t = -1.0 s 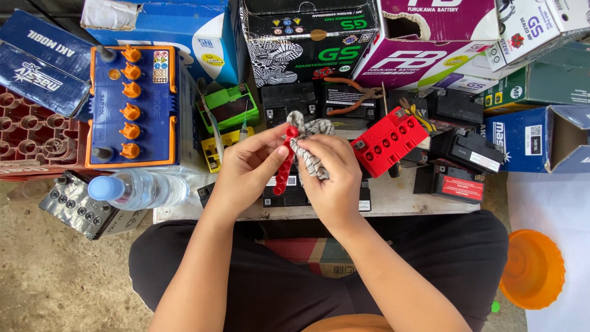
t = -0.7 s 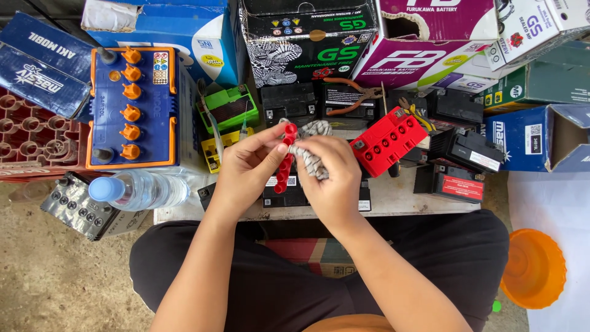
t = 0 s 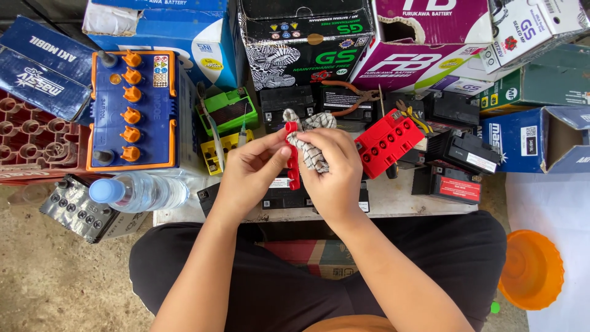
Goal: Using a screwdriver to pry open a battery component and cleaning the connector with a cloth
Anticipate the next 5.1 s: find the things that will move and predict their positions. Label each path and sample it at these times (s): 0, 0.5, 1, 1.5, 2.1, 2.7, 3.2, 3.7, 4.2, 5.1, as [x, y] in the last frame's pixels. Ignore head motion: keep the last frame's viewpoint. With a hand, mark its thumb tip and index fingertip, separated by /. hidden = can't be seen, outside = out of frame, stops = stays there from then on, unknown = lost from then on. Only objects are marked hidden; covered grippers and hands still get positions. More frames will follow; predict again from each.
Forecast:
red plastic battery cap strip: [292, 156] [287, 152] [282, 147] [282, 150] [278, 146] [276, 143] [277, 143] [286, 147] [293, 154] [299, 155]
gray and white patterned cloth: [312, 143] [310, 150] [305, 150] [304, 160] [298, 167] [298, 164] [300, 168] [306, 157] [310, 139] [318, 145]
left hand: [291, 150]/[290, 129] [290, 153]/[286, 126] [283, 148]/[279, 122] [283, 148]/[280, 124] [278, 144]/[275, 123] [276, 143]/[271, 120] [276, 142]/[271, 120] [287, 146]/[281, 123] [298, 153]/[294, 131] [300, 154]/[298, 131]
right hand: [301, 143]/[299, 135] [300, 153]/[296, 146] [297, 155]/[290, 145] [296, 163]/[290, 156] [290, 171]/[282, 165] [293, 166]/[284, 158] [292, 172]/[284, 163] [297, 159]/[293, 148] [306, 141]/[302, 130] [312, 145]/[308, 133]

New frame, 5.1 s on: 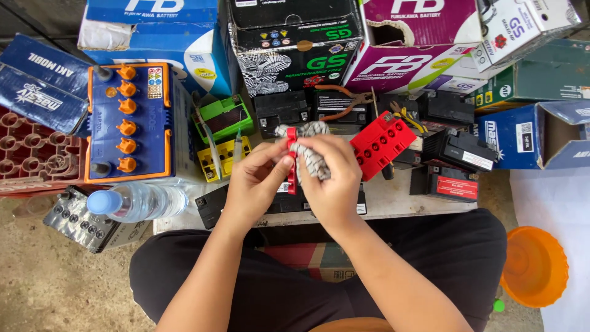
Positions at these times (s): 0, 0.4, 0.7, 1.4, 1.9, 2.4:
red plastic battery cap strip: [292, 160] [278, 151] [289, 160] [280, 151] [285, 156] [290, 159]
gray and white patterned cloth: [310, 150] [296, 169] [300, 141] [297, 164] [301, 151] [301, 129]
left hand: [293, 160]/[290, 137] [278, 151]/[274, 130] [290, 158]/[286, 136] [281, 151]/[277, 127] [287, 155]/[282, 132] [290, 162]/[289, 138]
right hand: [304, 150]/[299, 139] [287, 170]/[281, 161] [297, 143]/[292, 132] [292, 165]/[285, 152] [294, 153]/[290, 141] [299, 131]/[295, 118]

